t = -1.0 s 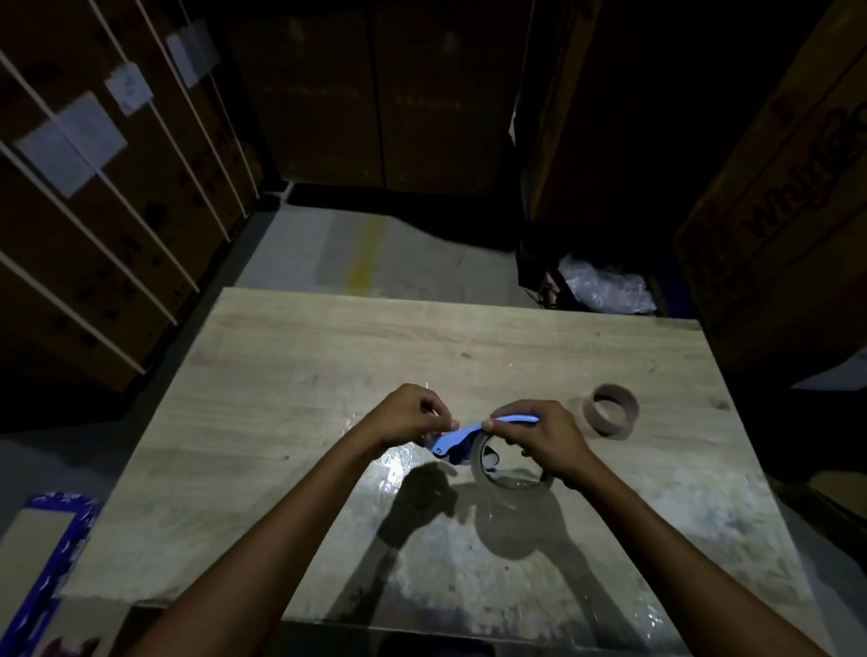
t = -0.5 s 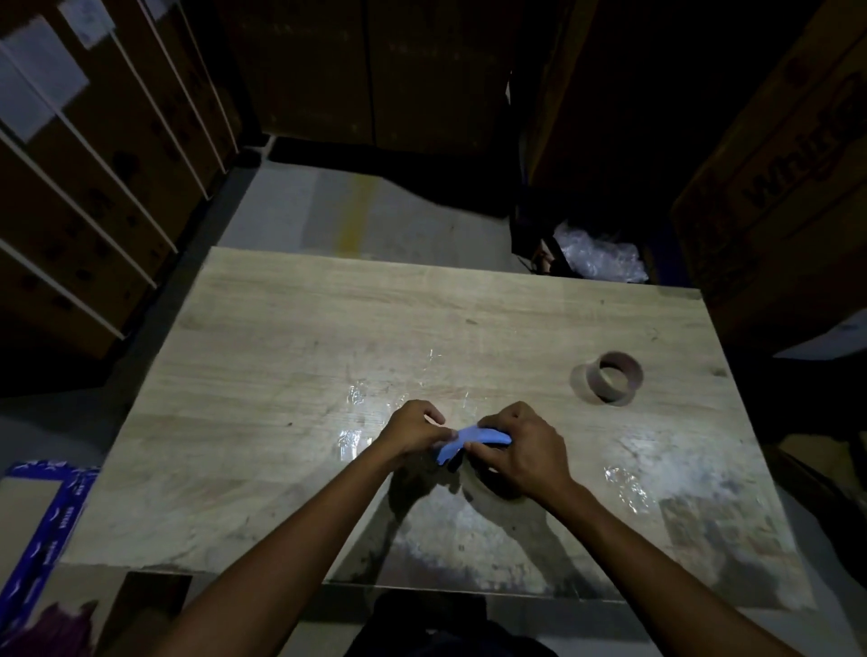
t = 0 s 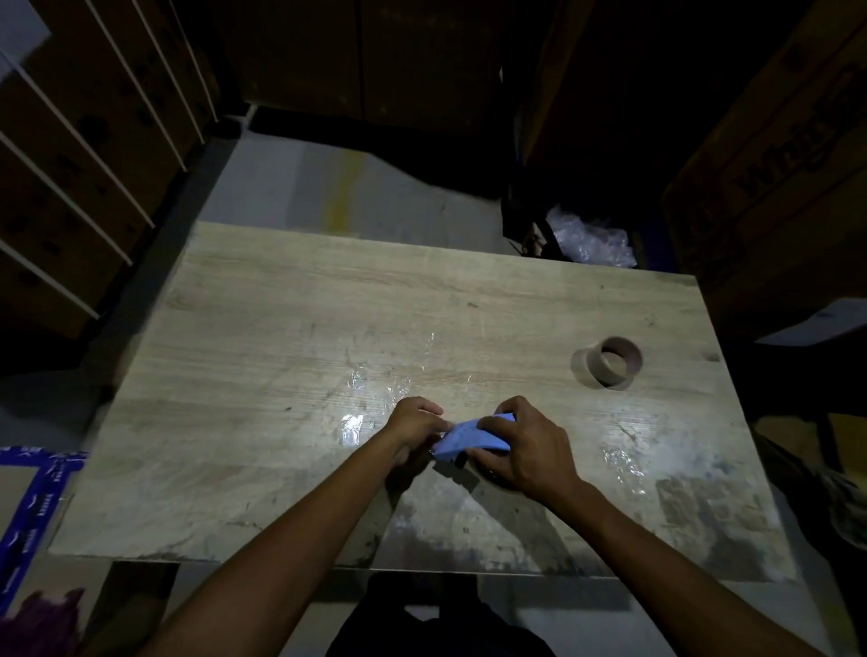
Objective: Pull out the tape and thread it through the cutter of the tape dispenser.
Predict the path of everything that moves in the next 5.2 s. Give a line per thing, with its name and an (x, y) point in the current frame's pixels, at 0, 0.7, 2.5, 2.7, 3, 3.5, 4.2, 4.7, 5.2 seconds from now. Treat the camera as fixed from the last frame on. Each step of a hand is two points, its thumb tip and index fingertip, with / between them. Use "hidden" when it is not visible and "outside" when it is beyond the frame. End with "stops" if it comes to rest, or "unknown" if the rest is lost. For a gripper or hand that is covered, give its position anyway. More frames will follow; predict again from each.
blue tape dispenser with clear tape roll: (477, 442) (491, 453) hidden (492, 469) (515, 439) (517, 423) (501, 419) (494, 430) (493, 438)
left hand: (444, 434)/(442, 421) (449, 449)/(456, 451) unknown
right hand: (468, 451)/(479, 426) (482, 475)/(495, 453) unknown

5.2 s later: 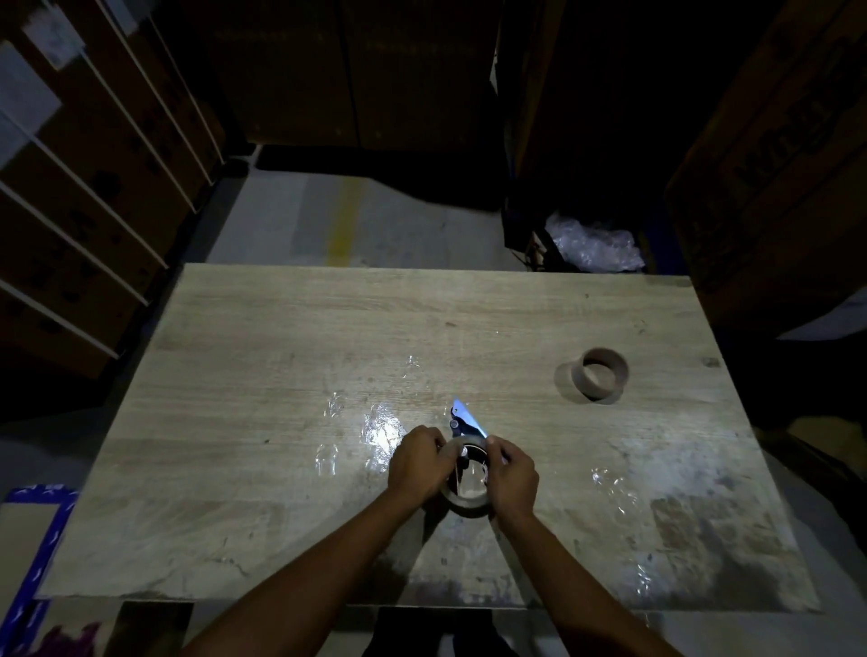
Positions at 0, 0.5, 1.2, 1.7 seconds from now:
left hand: (460, 435)/(445, 457) (457, 436)/(445, 442) (442, 434)/(432, 452) (433, 453)/(427, 472)
right hand: (491, 440)/(482, 443) (500, 432)/(492, 443) (495, 426)/(494, 420) (497, 444)/(490, 430)

